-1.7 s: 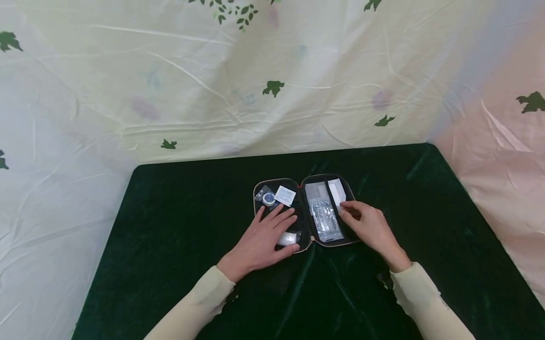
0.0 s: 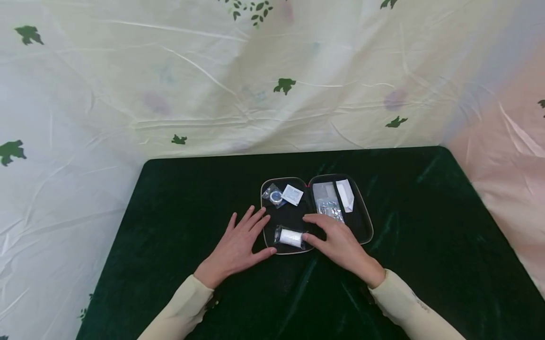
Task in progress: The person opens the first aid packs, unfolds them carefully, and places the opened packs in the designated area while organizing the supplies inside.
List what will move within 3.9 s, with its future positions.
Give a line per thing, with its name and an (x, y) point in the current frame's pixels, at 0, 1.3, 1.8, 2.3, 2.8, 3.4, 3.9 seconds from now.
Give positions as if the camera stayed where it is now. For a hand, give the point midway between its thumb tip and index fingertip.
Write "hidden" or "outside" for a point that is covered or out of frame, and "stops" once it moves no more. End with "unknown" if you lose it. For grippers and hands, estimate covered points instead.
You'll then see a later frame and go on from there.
wrapped white gauze roll: (291, 238) (292, 234) (299, 222) (301, 217) (296, 215) (289, 214) (286, 217)
left hand: (274, 232) (274, 232) (281, 234) (284, 238) stops
right hand: (303, 227) (295, 236) (302, 224) (304, 219) (299, 216) (291, 215) (289, 217)

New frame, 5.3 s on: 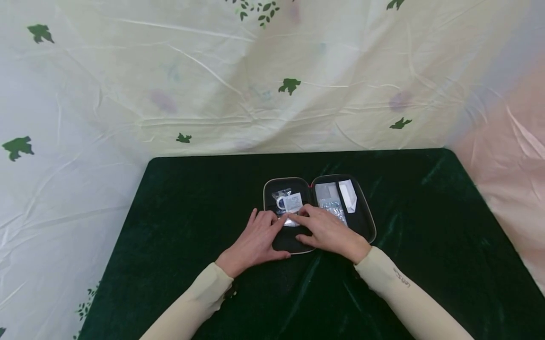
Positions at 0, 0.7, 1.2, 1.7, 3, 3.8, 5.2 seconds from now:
wrapped white gauze roll: (291, 220) (291, 221) (291, 219) (291, 227) (291, 239) stops
left hand: (291, 234) (290, 235) (290, 234) (291, 238) (298, 237) (298, 238) (285, 251)
right hand: (293, 227) (302, 227) (305, 226) (307, 224) (308, 224) (308, 225) (297, 208)

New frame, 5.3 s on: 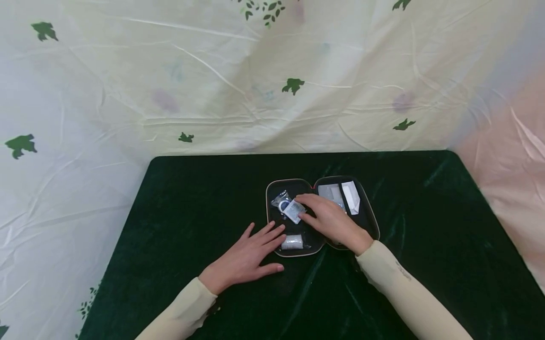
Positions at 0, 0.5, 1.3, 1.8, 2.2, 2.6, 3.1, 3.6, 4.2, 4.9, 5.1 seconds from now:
small white square wipe packet: (295, 211) (294, 211) (305, 205) (323, 199) (340, 199) (359, 205) (365, 213) (366, 219) (364, 224) (361, 227) (360, 228)
left hand: (286, 251) (282, 251) (284, 239) (283, 230) (293, 231) (319, 242) (333, 250) unknown
right hand: (297, 208) (292, 206) (310, 200) (329, 193) (348, 195) (367, 198) (374, 207) (374, 213) (370, 218) (365, 219) (366, 219)

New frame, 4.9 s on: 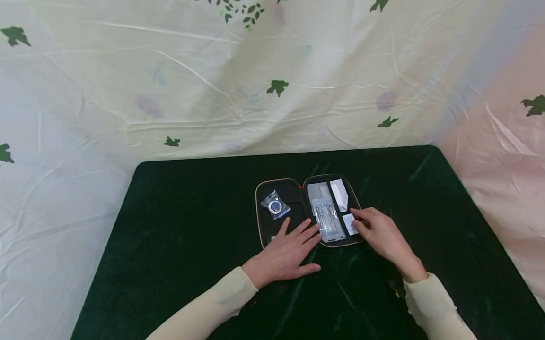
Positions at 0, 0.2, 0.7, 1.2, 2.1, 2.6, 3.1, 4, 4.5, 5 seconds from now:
tape roll in clear wrapper: (275, 206) (275, 206) (275, 206) (275, 206) (275, 206) (275, 206) (275, 206) (279, 214) stops
right hand: (353, 217) (353, 217) (350, 221) (347, 221) (341, 207) (314, 204) (284, 207) (277, 215) (281, 217) (285, 217)

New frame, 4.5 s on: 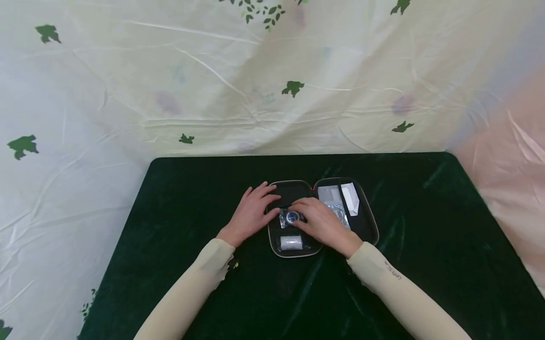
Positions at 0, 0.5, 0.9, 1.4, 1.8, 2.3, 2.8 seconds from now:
tape roll in clear wrapper: (292, 217) (292, 218) (292, 217) (290, 213) (288, 208) (289, 201) (289, 198)
right hand: (291, 217) (295, 218) (294, 220) (293, 208) (293, 206) (295, 201) (296, 200)

